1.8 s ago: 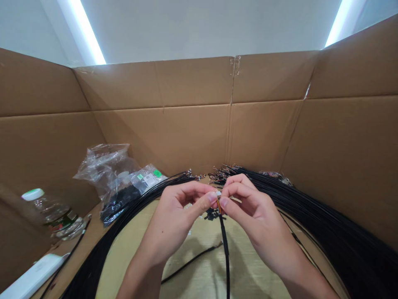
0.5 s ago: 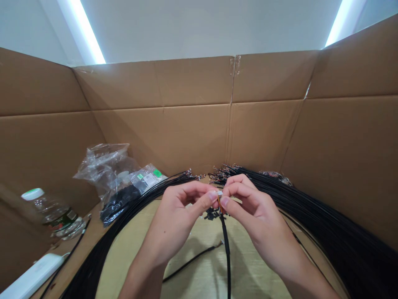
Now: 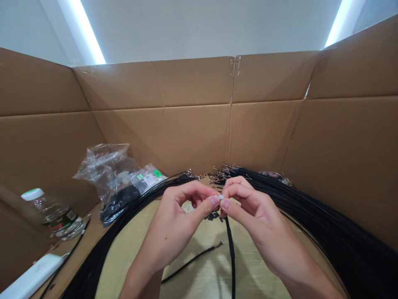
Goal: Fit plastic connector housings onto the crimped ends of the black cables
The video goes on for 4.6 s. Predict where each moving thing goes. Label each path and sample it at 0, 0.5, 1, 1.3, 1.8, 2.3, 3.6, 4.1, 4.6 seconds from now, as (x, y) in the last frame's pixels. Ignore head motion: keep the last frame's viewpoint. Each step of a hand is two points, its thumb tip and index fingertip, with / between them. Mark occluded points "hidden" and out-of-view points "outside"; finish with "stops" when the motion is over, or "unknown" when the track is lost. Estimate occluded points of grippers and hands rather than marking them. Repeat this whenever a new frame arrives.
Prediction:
right hand: (217, 198)/(224, 215) (217, 197)/(219, 209) (219, 198)/(217, 207) (220, 200)/(217, 206) (219, 199)/(220, 208) (221, 200)/(222, 210) (222, 202)/(221, 211) (221, 204)/(214, 210) (220, 201)/(216, 210)

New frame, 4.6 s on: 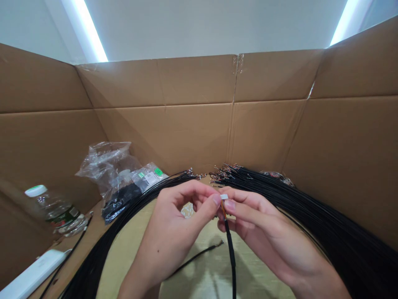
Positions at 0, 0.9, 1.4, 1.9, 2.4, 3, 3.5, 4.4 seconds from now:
black cable with crimped wires: (231, 251) (234, 251) (232, 250) (234, 250) (239, 247) (240, 245) (239, 245) (243, 247)
white plastic connector housing: (224, 197) (224, 199) (224, 197) (221, 192) (226, 187) (226, 187) (222, 188) (222, 189)
left hand: (223, 196)/(224, 206) (221, 199)/(221, 214) (221, 195)/(223, 208) (216, 190)/(220, 199) (215, 191)/(212, 208) (221, 194)/(226, 200) (217, 187)/(222, 191) (218, 191)/(226, 188)
right hand: (222, 200)/(218, 209) (222, 199)/(223, 212) (222, 198)/(221, 207) (224, 194)/(216, 205) (223, 189)/(223, 204) (223, 192)/(223, 199) (219, 189)/(216, 194) (218, 192)/(220, 203)

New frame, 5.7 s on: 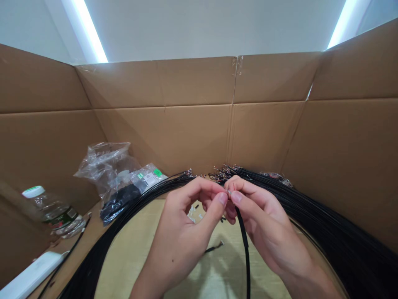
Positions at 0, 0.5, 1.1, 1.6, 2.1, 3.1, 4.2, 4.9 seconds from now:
left hand: (226, 194)/(233, 204) (221, 193)/(227, 198) (225, 192)/(230, 200) (230, 198)/(236, 199) (226, 190)/(233, 215) (229, 187)/(229, 203) stops

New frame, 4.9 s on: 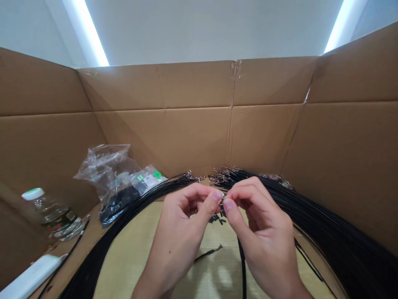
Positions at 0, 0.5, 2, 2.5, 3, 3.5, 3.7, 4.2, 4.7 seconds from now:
black cable with crimped wires: (241, 252) (243, 263) (234, 261) (235, 274) (224, 248) (231, 248) (232, 248) (233, 247) (228, 248)
left hand: (226, 192)/(227, 203) (225, 190)/(225, 200) (216, 188)/(220, 194) (220, 189)/(223, 198) (218, 187)/(225, 197) (220, 196)/(227, 204) (219, 200)/(231, 208) (221, 196)/(231, 197) (215, 194)/(223, 203)
right hand: (226, 196)/(225, 211) (227, 196)/(225, 203) (231, 196)/(225, 199) (236, 200)/(233, 200) (223, 193)/(221, 209) (225, 189)/(224, 207) (227, 188)/(226, 205) (226, 190)/(225, 206) (221, 194)/(220, 209)

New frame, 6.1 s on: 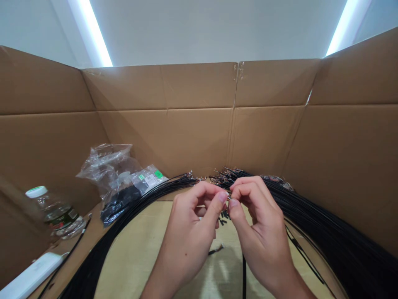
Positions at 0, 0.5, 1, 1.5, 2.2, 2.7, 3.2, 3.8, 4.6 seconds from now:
black cable with crimped wires: (244, 261) (242, 256) (239, 253) (237, 252) (244, 253) (240, 254) (240, 255) (241, 253) (236, 248)
white plastic connector housing: (227, 195) (226, 195) (225, 196) (226, 199) (228, 200) (228, 201) (229, 203) (230, 202) (222, 194)
left hand: (231, 190)/(230, 205) (231, 190)/(230, 207) (230, 191)/(228, 208) (232, 194)/(231, 211) (233, 192)/(228, 216) (235, 193)/(228, 215) (236, 194)/(228, 216) (236, 197)/(232, 217) (227, 188)/(227, 207)
right hand: (234, 194)/(232, 210) (233, 194)/(229, 206) (233, 199)/(228, 207) (228, 201)/(229, 218) (230, 198)/(232, 212) (226, 203)/(231, 217) (225, 205)/(230, 215) (225, 199)/(230, 217) (222, 195)/(224, 206)

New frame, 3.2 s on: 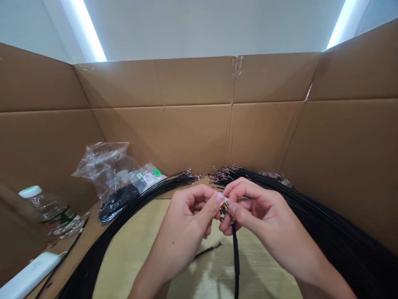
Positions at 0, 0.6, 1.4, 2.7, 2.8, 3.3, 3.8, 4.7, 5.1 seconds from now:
black cable with crimped wires: (236, 254) (238, 253) (232, 247) (233, 245) (234, 244) (237, 243) stops
white plastic connector housing: (226, 201) (227, 200) (219, 192) hidden hidden (216, 189) (218, 187) (222, 190) (217, 186)
left hand: (233, 192)/(225, 214) (233, 194)/(229, 216) (223, 186)/(224, 205) (224, 188)/(226, 196) (224, 188)/(227, 197) (217, 185)/(220, 185) (216, 185)/(218, 187) (225, 188)/(228, 188) (223, 189)/(223, 188)
right hand: (221, 203)/(227, 213) (221, 197)/(226, 215) (218, 193)/(220, 204) (220, 190)/(219, 198) (221, 189)/(220, 200) (225, 187)/(224, 192) (228, 184)/(225, 194) (225, 191)/(224, 197) (224, 197)/(226, 195)

